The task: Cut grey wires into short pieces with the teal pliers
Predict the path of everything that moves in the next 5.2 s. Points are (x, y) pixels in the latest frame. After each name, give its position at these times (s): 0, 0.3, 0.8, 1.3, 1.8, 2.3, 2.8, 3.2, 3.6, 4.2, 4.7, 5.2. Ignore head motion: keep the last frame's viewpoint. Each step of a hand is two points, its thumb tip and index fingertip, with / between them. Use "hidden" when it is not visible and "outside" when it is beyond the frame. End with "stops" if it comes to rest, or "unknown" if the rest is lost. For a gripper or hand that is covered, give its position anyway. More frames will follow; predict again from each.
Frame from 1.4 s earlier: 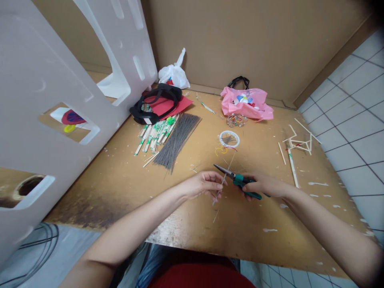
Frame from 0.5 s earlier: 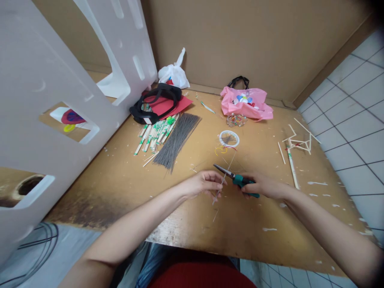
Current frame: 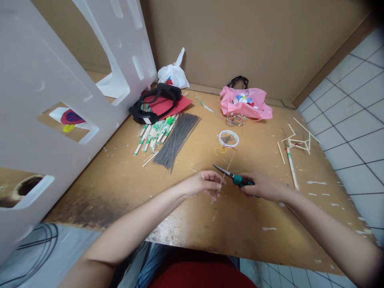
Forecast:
teal pliers: (237, 180) (237, 181) (236, 182) (235, 195) (233, 199) (232, 199) (231, 207) (237, 209) (245, 199) (241, 176) (237, 179) (238, 180)
thin grey wire: (225, 175) (225, 176) (226, 177) (225, 170) (222, 174) (222, 175) (214, 169) (215, 169) (216, 172) (221, 180) (222, 182) (222, 183)
left hand: (224, 188)/(225, 184) (224, 189)/(224, 185) (224, 192)/(223, 189) (217, 168)/(212, 167) (222, 179)/(220, 177) (223, 181)/(222, 179) (217, 169)/(213, 169) (215, 172)/(213, 175) (220, 174)/(215, 172) (223, 186)/(223, 183) (224, 191)/(223, 188) (224, 192)/(223, 190)
right hand: (244, 190)/(241, 190) (246, 192)/(241, 191) (243, 192)/(238, 187) (247, 205)/(244, 202) (247, 207)/(246, 204) (247, 209)/(245, 206) (247, 216)/(235, 210) (254, 220)/(242, 214) (262, 211)/(243, 204) (248, 188)/(238, 183) (243, 191)/(235, 189) (244, 191)/(241, 193)

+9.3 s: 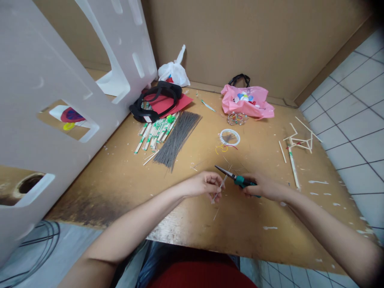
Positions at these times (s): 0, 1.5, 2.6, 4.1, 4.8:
teal pliers: (239, 180) (243, 178) (284, 171) (281, 175) (281, 175)
thin grey wire: (222, 184) (221, 194) hidden hidden hidden
left hand: (226, 191)/(223, 189) (227, 199)/(226, 197) (234, 135)/(233, 136) (223, 160)/(220, 162) (229, 164)/(227, 165)
right hand: (245, 192)/(241, 191) (248, 191)/(243, 189) (273, 178)/(267, 172) (238, 168)/(234, 168) (241, 167)/(236, 170)

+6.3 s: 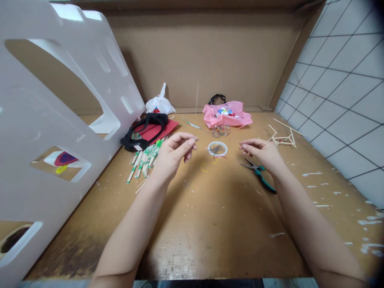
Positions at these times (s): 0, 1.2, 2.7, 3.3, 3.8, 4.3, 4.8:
thin grey wire: (194, 132) (185, 118) (226, 162) (226, 160) (211, 147) (200, 137) (200, 137)
short pale bamboo tube: hidden hidden (242, 152) (241, 147) (223, 136) (212, 124) (210, 122)
left hand: (196, 141)/(196, 141) (184, 137)/(185, 137) (213, 172)/(216, 174) (213, 171)/(216, 172) (200, 158)/(203, 159) (187, 151)/(190, 153) (185, 149)/(188, 152)
right hand: (243, 147)/(239, 145) (205, 160)/(206, 162) (247, 149)/(245, 150) (246, 144)/(241, 147) (239, 146)/(234, 147) (229, 150)/(225, 152) (217, 153)/(216, 154)

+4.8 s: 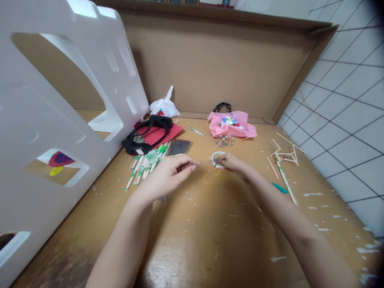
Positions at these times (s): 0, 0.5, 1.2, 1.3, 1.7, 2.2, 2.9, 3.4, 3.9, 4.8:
thin grey wire: (211, 154) (210, 153) (212, 156) (212, 156) (212, 157) (213, 157) (224, 169) stops
short pale bamboo tube: (223, 140) (224, 140) (227, 141) (227, 141) (226, 144) (226, 144) (239, 160) (238, 161) (238, 162) (234, 159)
left hand: (195, 166)/(197, 168) (196, 166)/(198, 169) (197, 168)/(199, 171) (197, 168)/(199, 171) (198, 168)/(200, 170) (198, 169)/(200, 171) (209, 179)/(212, 182) (210, 179)/(213, 182) (210, 179)/(213, 182) (212, 177)/(214, 180)
right hand: (221, 163)/(219, 164) (220, 168)/(220, 168) (219, 161)/(221, 162) (219, 159)/(220, 160) (219, 159)/(217, 159) (216, 160)/(216, 162) (244, 155)/(245, 162) (243, 159)/(243, 163) (244, 158)/(244, 163) (254, 153)/(241, 148)

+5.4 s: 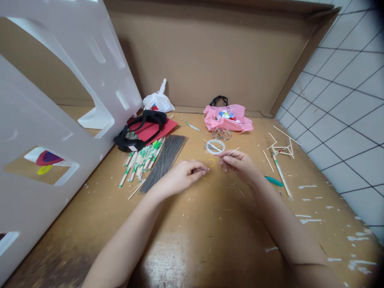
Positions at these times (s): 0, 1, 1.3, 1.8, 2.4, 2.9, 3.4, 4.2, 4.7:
thin grey wire: (218, 162) (198, 157) (200, 157) (210, 161) stops
short red tube: hidden (219, 157) (219, 156) (231, 149) (223, 155) stops
left hand: (205, 171)/(209, 174) (191, 159)/(196, 161) (192, 161)/(196, 162) (198, 165)/(202, 168) (197, 164)/(201, 167) stops
right hand: (224, 158)/(219, 157) (221, 159)/(220, 161) (219, 158)/(220, 160) (233, 147)/(232, 151) (225, 152)/(226, 153) (228, 152)/(229, 149) stops

